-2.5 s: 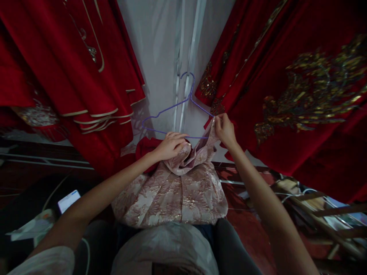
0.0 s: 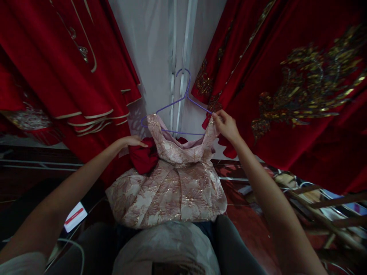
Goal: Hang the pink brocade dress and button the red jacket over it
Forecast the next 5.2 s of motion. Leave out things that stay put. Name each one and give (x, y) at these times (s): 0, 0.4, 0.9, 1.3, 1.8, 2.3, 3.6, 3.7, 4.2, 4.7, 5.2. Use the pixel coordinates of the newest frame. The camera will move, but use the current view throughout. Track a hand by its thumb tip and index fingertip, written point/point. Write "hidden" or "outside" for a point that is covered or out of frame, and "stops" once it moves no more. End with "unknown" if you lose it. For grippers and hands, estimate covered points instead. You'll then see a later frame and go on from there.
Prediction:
red jacket: (143, 156) (140, 122) (146, 155) (152, 153) (144, 149) (145, 149) (170, 134) (166, 133) (157, 126) (157, 127) (170, 126)
left hand: (148, 146)/(146, 145) (132, 92)/(139, 95) (151, 116)/(147, 110) (153, 145)/(151, 144) (141, 138)/(141, 137) (147, 139)/(146, 139) (162, 113)/(163, 110) (162, 114)/(162, 113) (157, 109)/(159, 107) (162, 114)/(157, 114) (165, 115)/(161, 116)
right hand: (213, 114)/(214, 119) (212, 115)/(213, 121) (212, 116)/(214, 122) (212, 116)/(214, 122) (212, 116)/(214, 122) (212, 116)/(214, 122) (212, 112)/(219, 122) (207, 115)/(216, 122) (178, 123)/(172, 124) (182, 121)/(186, 123) (226, 120)/(223, 115)

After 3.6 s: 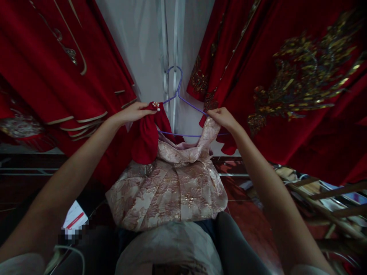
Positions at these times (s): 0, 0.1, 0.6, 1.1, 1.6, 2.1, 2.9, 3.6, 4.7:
pink brocade dress: (174, 184) (174, 184) (171, 181) (168, 183) (169, 183) (166, 183) (168, 196) stops
red jacket: (147, 136) (147, 135) (144, 132) (154, 128) (169, 125) (168, 126) (174, 126) stops
left hand: (157, 112)/(157, 110) (156, 114)/(156, 113) (150, 109)/(153, 107) (156, 114)/(151, 114) (160, 114)/(156, 115) (159, 119)/(158, 119) (168, 136)/(169, 131) (174, 140)/(171, 134) (178, 141)/(177, 139)
right hand: (207, 109)/(215, 119) (203, 112)/(212, 119) (174, 122)/(168, 123) (178, 120)/(182, 121) (222, 116)/(219, 111) (221, 131)/(225, 120) (183, 132)/(185, 124) (179, 139)/(180, 131) (180, 138)/(178, 132)

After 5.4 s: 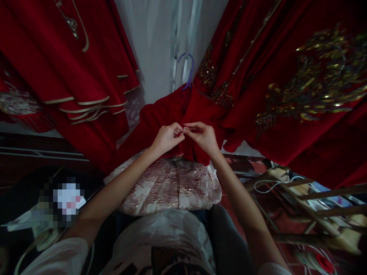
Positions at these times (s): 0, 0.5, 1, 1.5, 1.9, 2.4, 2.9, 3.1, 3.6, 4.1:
left hand: (183, 135)/(184, 133) (181, 133)/(183, 131) (184, 135)/(183, 135) (185, 136)/(184, 136) (185, 135)/(186, 135) (186, 133)/(185, 133) (185, 132)/(188, 129) (184, 132)/(182, 128) (186, 137)/(194, 139) (172, 146)/(172, 145)
right hand: (186, 131)/(185, 126) (185, 130)/(186, 126) (187, 131)/(186, 126) (186, 132)/(186, 126) (187, 131)/(187, 126) (188, 130)/(188, 125) (187, 130)/(191, 123) (184, 139)/(190, 129) (195, 138)/(198, 133) (176, 151)/(185, 140)

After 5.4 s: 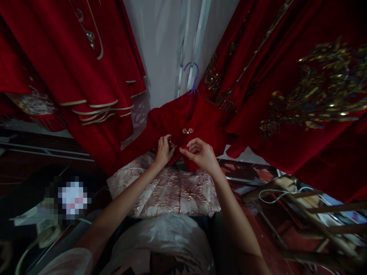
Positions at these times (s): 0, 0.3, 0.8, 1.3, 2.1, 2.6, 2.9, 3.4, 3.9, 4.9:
left hand: (174, 146)/(171, 135) (171, 139)/(169, 138) (162, 139)/(161, 137) (167, 139)/(164, 135) (167, 140)/(167, 137) (168, 139)/(168, 137) (168, 140)/(169, 137) (168, 142)/(169, 138) (167, 142)/(169, 139) (170, 143)/(170, 140)
right hand: (181, 150)/(187, 148) (180, 152)/(186, 148) (178, 152)/(184, 149) (176, 152)/(181, 149) (169, 139)/(171, 138) (171, 140)/(172, 139) (170, 141)/(172, 141) (171, 141)/(173, 140) (171, 141)/(173, 141) (174, 141)/(173, 140)

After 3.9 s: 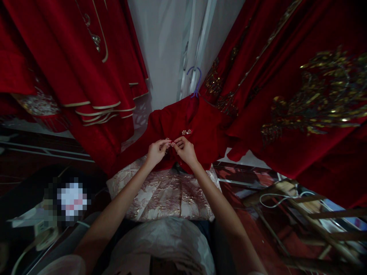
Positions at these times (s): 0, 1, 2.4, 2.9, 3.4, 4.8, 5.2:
left hand: (169, 144)/(171, 141) (173, 145)/(172, 143) (170, 161)/(170, 155) (169, 160)/(166, 157) (167, 163)/(165, 161) (169, 164)/(167, 161) (170, 164)/(168, 161)
right hand: (174, 143)/(175, 143) (177, 143)/(176, 142) (179, 164)/(179, 158) (175, 167)/(176, 164) (172, 165)/(172, 163) (178, 156)/(178, 156) (173, 163)/(173, 161)

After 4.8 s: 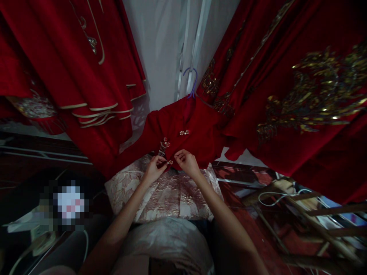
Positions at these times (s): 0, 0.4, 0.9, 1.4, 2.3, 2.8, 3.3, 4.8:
left hand: (167, 164)/(165, 161) (168, 165)/(167, 162) (170, 166)/(167, 165) (167, 149)/(168, 147) (170, 146)/(170, 144) (186, 132)/(191, 135) (193, 139)/(194, 130) (184, 135)/(186, 133)
right hand: (176, 157)/(175, 156) (172, 163)/(171, 162) (171, 165)/(170, 163) (180, 174)/(178, 172) (182, 174)/(178, 173) (187, 179)/(181, 177) (186, 177)/(181, 176) (184, 168)/(183, 166)

